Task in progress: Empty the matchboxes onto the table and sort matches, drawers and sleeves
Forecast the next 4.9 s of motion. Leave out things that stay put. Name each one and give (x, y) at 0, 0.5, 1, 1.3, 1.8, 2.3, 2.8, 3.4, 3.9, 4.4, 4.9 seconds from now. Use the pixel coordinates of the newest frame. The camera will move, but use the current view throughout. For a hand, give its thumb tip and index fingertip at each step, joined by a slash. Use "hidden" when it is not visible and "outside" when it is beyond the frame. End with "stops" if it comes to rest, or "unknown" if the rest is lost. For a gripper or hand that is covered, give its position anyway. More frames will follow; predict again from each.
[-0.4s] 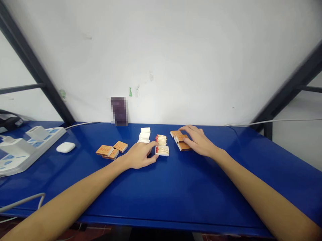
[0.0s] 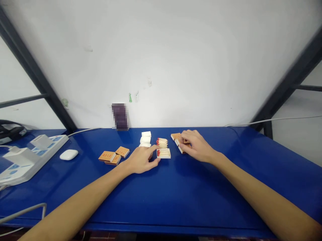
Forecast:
right hand: (180, 144)/(184, 146) (171, 159)/(169, 155) (170, 158)/(165, 158) (170, 158)/(164, 158) (170, 160)/(163, 159) (169, 159)/(163, 157) (170, 154)/(162, 150) (169, 151)/(163, 148) (170, 151)/(163, 147) (169, 151)/(162, 145) (169, 152)/(162, 144)

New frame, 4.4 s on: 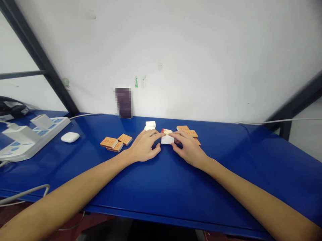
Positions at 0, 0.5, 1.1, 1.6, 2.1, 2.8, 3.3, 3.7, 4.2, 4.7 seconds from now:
white matchbox drawer: (168, 140) (167, 140) (167, 139) (168, 139) (168, 140) (169, 139) (169, 138) (170, 137) (172, 133) (172, 134)
left hand: (159, 144)/(166, 135) (160, 145)/(167, 135) (160, 145)/(166, 136) (159, 145)/(165, 136) (159, 145)/(165, 136) (159, 145)/(164, 139) (163, 152)/(165, 151) (166, 156)/(170, 155) (167, 160)/(170, 157) (166, 158)/(167, 152)
right hand: (173, 143)/(166, 136) (173, 144)/(167, 135) (174, 144)/(167, 135) (174, 144)/(169, 136) (174, 145)/(169, 138) (174, 143)/(170, 136) (174, 143)/(170, 137) (174, 142)/(170, 136) (178, 137)/(173, 133) (178, 137)/(174, 133)

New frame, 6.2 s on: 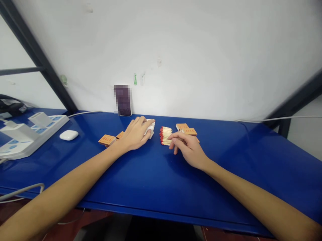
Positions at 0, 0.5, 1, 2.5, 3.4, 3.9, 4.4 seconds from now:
orange matchbox sleeve: (120, 135) (124, 137) (127, 139) (155, 151) (158, 153) stops
left hand: (151, 130)/(155, 122) (150, 128)/(148, 116) (133, 129)/(130, 122) (145, 132)/(147, 132) (162, 157)/(160, 151) (164, 158)/(166, 150) (165, 160)/(169, 151)
right hand: (173, 139)/(168, 141) (170, 148)/(165, 150) (169, 149)/(164, 151) (168, 152)/(159, 146) (167, 152)/(163, 153) (169, 151)/(165, 151) (169, 153)/(168, 153)

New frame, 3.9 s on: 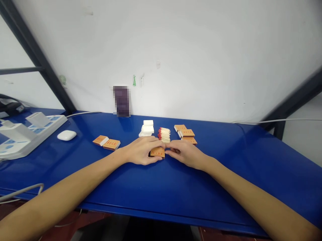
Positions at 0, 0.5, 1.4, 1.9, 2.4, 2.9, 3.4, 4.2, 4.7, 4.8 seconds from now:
orange matchbox sleeve: (157, 153) (159, 154) (161, 154) (161, 154) (159, 150) (160, 149) (166, 146) (170, 145) (176, 143) (176, 143)
left hand: (162, 159)/(164, 151) (163, 160)/(166, 152) (166, 161)/(168, 154) (168, 160)/(167, 154) (164, 154)/(157, 149) (163, 152)/(162, 147) (159, 149)/(161, 143) (160, 147)/(162, 143) stops
right hand: (167, 152)/(163, 152) (167, 154)/(166, 154) (168, 155)/(171, 155) (166, 153)/(169, 154) (165, 158)/(158, 150) (162, 154)/(154, 149) (165, 151)/(157, 143) (167, 148)/(161, 141) (174, 147)/(169, 142) (174, 146)/(169, 142)

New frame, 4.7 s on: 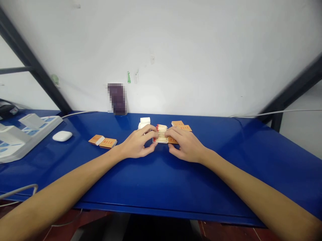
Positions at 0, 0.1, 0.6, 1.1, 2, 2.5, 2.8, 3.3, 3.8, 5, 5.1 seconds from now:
left hand: (156, 143)/(157, 140) (156, 143)/(157, 139) (157, 146)/(161, 139) (157, 147)/(161, 140) (158, 143)/(161, 141) (150, 140)/(160, 138) (156, 142)/(161, 139) (156, 141)/(160, 138) (157, 140)/(162, 135) (156, 142)/(164, 133) (156, 141)/(163, 132)
right hand: (171, 143)/(165, 139) (171, 143)/(165, 138) (169, 147)/(162, 133) (166, 148)/(162, 143) (166, 147)/(161, 144) (167, 144)/(161, 139) (167, 143)/(161, 138) (167, 142)/(162, 135) (167, 140)/(161, 135) (165, 143)/(159, 132) (166, 142)/(158, 132)

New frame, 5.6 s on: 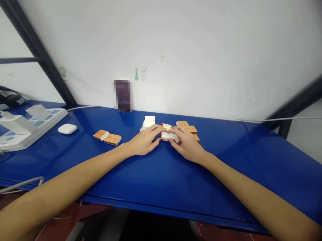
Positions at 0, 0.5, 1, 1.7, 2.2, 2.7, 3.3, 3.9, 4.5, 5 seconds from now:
orange matchbox sleeve: (178, 139) (177, 139) (177, 139) (179, 137) (183, 133) (182, 137) (193, 125) (188, 128) (195, 128) (195, 128)
white matchbox drawer: (168, 136) (167, 136) (167, 136) (168, 134) (168, 134) (168, 141) (151, 119) stops
left hand: (160, 139)/(169, 132) (161, 141)/(169, 133) (164, 145)/(168, 132) (163, 143)/(169, 131) (162, 141)/(169, 123) (164, 149)/(167, 135) (150, 122)/(147, 117) (148, 123)/(145, 115) (139, 111)/(139, 103) (119, 140)/(115, 144)
right hand: (171, 139)/(166, 134) (170, 141)/(166, 135) (170, 142)/(166, 135) (171, 138)/(167, 133) (173, 133)/(170, 131) (173, 136)/(168, 135) (188, 125)/(186, 114) (181, 129)/(180, 118) (173, 144)/(167, 146) (170, 145)/(167, 148)

